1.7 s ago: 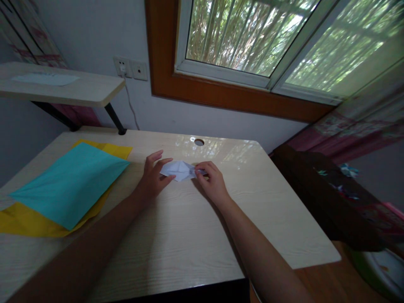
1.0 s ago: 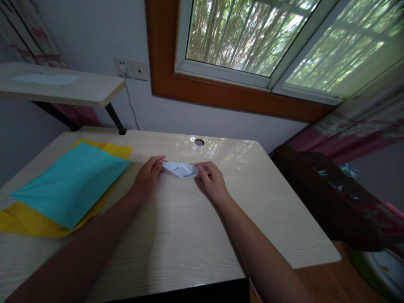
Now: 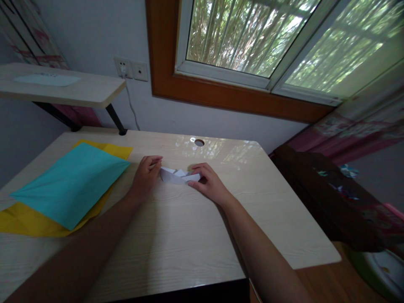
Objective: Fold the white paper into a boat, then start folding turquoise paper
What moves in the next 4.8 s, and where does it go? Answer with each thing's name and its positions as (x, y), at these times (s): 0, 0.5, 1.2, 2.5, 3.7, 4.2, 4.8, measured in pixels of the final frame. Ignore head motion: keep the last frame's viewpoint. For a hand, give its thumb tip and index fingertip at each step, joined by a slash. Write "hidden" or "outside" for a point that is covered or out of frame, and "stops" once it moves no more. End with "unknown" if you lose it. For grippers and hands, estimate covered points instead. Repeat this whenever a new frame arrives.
right hand: (191, 182)/(192, 177) (196, 178)/(194, 177) (199, 174)/(194, 171) (200, 173)/(197, 170) (199, 172)/(199, 172) (198, 175)/(196, 174) (197, 173)/(195, 175)

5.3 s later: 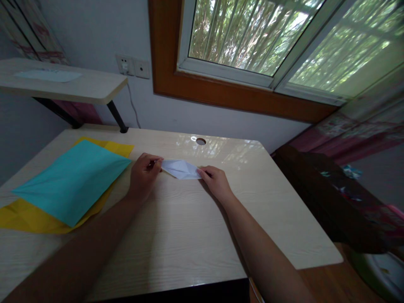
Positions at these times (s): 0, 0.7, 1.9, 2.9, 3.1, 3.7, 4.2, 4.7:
white folded paper boat: (181, 170) (179, 167) (177, 166) (249, 168) (248, 170) (248, 170) (258, 170) (260, 170)
right hand: (199, 171)/(196, 174) (201, 169)/(198, 165) (199, 175)/(195, 175) (255, 184)/(256, 182) (251, 189)/(254, 183) (221, 177)/(218, 168) (229, 174)/(231, 165) (237, 173)/(236, 166)

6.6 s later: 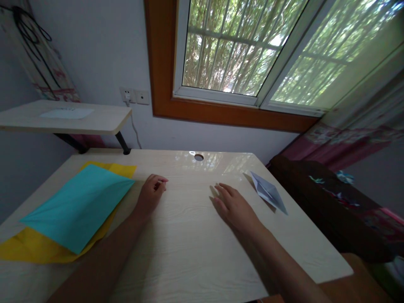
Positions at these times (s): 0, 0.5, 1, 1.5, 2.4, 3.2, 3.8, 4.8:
turquoise paper sheet: (82, 205) (82, 205) (82, 205) (74, 205) (170, 180) (186, 187) (187, 185) (189, 182)
left hand: (165, 182)/(167, 183) (163, 185)/(168, 181) (134, 187)/(129, 172) (121, 193)/(118, 183) (137, 170)/(139, 172) (155, 176)/(153, 177) (157, 179)/(155, 173) (157, 178)/(154, 172)
right hand: (217, 198)/(215, 187) (190, 194)/(187, 186) (192, 195)/(188, 187) (193, 195)/(189, 188) (210, 182)/(191, 182) (210, 184)/(208, 184) (216, 179)/(213, 178) (216, 177)/(214, 177)

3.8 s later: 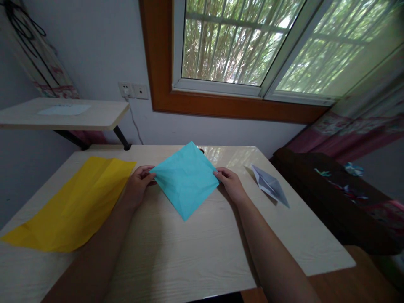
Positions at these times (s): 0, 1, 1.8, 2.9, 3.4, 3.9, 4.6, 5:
turquoise paper sheet: (186, 179) (187, 176) (188, 178) (188, 177) (186, 191) (188, 197) (188, 191) (186, 190)
right hand: (215, 173)/(213, 172) (216, 171)/(215, 171) (217, 172)/(215, 171) (218, 170)/(215, 170) (215, 176)/(210, 168) (209, 179)/(207, 179) (212, 176)/(211, 169) (208, 181)/(210, 168)

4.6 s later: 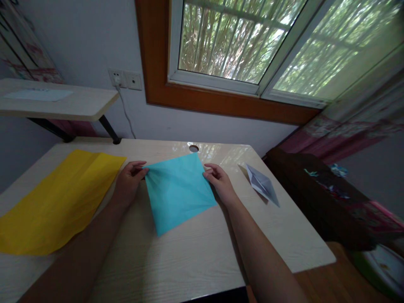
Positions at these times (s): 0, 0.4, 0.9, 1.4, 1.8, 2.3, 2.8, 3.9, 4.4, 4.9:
turquoise paper sheet: (179, 190) (177, 189) (179, 179) (175, 178) (174, 178) (178, 173) (181, 166) (181, 164) (182, 172) (182, 186)
left hand: (148, 169)/(145, 163) (146, 168)/(142, 161) (157, 172)/(152, 160) (156, 172)/(149, 161) (154, 171)/(150, 168) (155, 172)/(155, 173) (154, 172)/(153, 174) (158, 177)/(156, 172) (157, 180)/(156, 176) (147, 171)/(144, 159)
right hand: (205, 174)/(205, 166) (201, 179)/(204, 166) (202, 174)/(207, 166) (197, 178)/(202, 180) (199, 177)/(201, 179) (203, 173)/(204, 175) (208, 172)/(209, 173) (201, 178)/(202, 175) (202, 180)/(203, 176) (202, 180)/(202, 179)

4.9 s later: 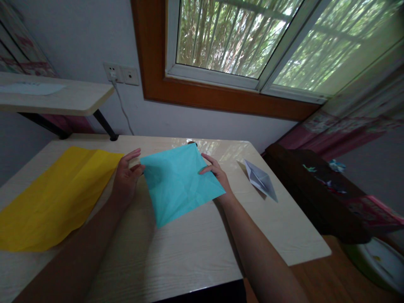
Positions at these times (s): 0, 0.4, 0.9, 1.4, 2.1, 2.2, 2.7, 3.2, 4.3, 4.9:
turquoise paper sheet: (180, 182) (182, 181) (173, 173) (175, 169) (175, 169) (176, 169) (179, 166) (183, 169) (183, 166) (178, 163)
left hand: (145, 167)/(141, 155) (153, 171)/(143, 152) (146, 167)/(139, 152) unknown
right hand: (200, 176)/(200, 175) (202, 172)/(201, 169) (208, 164)/(202, 168) (202, 169)/(203, 164) (204, 168)/(208, 156) (205, 168)/(209, 156) (208, 166)/(212, 156) (213, 164)/(216, 155) (216, 163)/(215, 156) (199, 178)/(196, 172)

